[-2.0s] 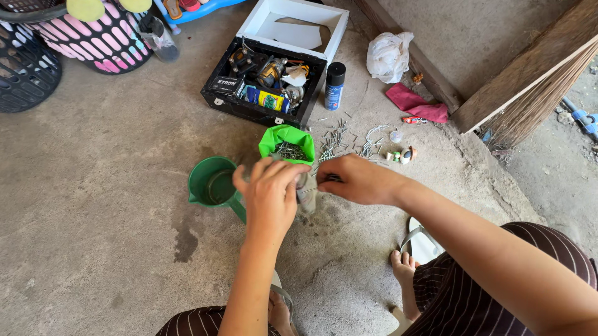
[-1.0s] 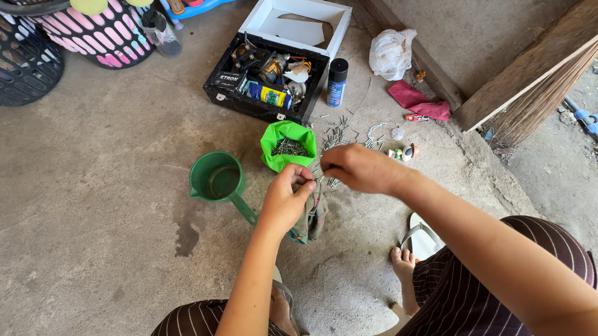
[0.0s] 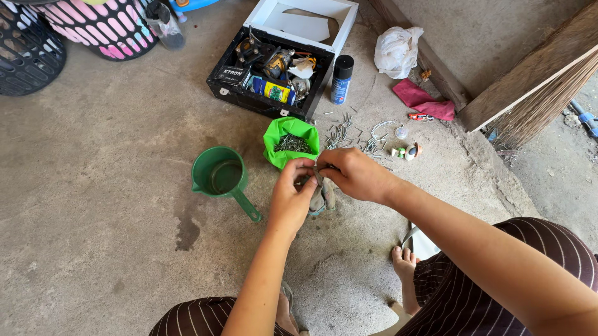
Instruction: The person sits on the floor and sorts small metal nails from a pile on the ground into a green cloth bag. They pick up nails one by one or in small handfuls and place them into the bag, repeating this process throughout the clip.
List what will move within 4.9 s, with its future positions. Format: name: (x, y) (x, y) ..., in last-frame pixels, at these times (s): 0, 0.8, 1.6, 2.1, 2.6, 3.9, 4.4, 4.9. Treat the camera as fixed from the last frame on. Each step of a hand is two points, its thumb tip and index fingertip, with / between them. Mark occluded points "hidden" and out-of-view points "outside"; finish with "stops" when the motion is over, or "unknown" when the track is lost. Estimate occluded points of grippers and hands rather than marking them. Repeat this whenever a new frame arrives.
grey-green rag: (320, 196) (290, 203) (300, 191) (351, 177) (340, 156) (334, 153) (330, 162) (320, 163)
handful of small metal nails: (327, 168) (343, 169) (336, 155) (368, 150) (373, 130) (353, 123) (354, 129) (356, 145)
left hand: (318, 177)/(313, 163) (283, 181)/(292, 180) (292, 165)/(297, 168) (350, 148)/(348, 140) (333, 122)/(339, 125) (323, 119)/(331, 121) (324, 129)/(331, 132) (323, 141)/(327, 136)
right hand: (323, 175)/(319, 169) (334, 158)/(337, 168) (330, 137)/(312, 148) (356, 120)/(339, 141) (365, 105)/(352, 114) (337, 122)/(328, 117) (334, 134)/(328, 131) (341, 149)/(338, 151)

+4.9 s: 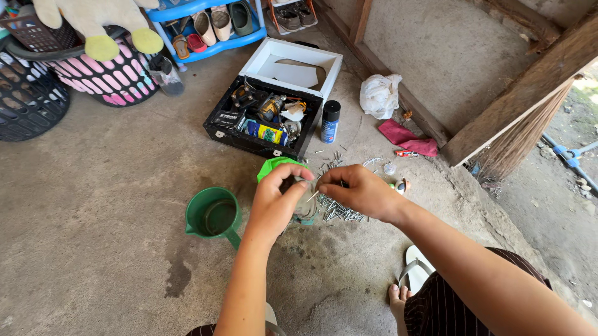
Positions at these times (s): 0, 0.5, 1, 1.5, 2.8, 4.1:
grey-green rag: (304, 203) (323, 212) (325, 217) (319, 221) (312, 220) (287, 201)
handful of small metal nails: (336, 186) (332, 182) (327, 185) (322, 189) (329, 188) (313, 193)
left hand: (305, 183)/(309, 178) (309, 181)/(314, 176) (306, 191)/(316, 187) (313, 195)/(313, 178) (312, 199)/(303, 181) (298, 196)/(296, 187)
right hand: (323, 190)/(321, 191) (322, 186)/(321, 180) (322, 184)/(322, 180) (321, 195)/(323, 190) (320, 197)/(321, 193) (312, 169)/(293, 180)

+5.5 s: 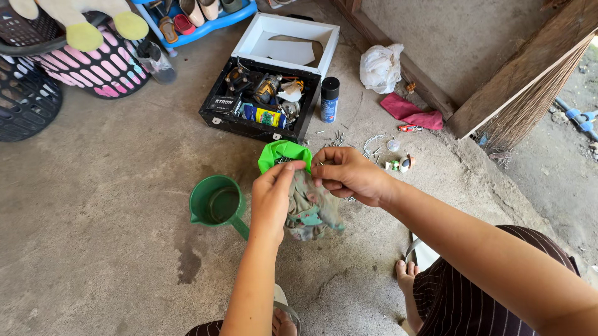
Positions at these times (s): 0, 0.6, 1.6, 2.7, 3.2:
grey-green rag: (309, 205) (313, 202) (311, 208) (309, 212) (307, 217)
left hand: (290, 165)/(304, 166) (303, 172)/(304, 162) (305, 184)/(293, 173) (306, 184)/(294, 178) (305, 188)/(294, 178)
right hand: (315, 172)/(314, 172) (314, 178)/(310, 173) (311, 183)/(313, 177) (314, 182)/(318, 181) (316, 186)/(316, 181)

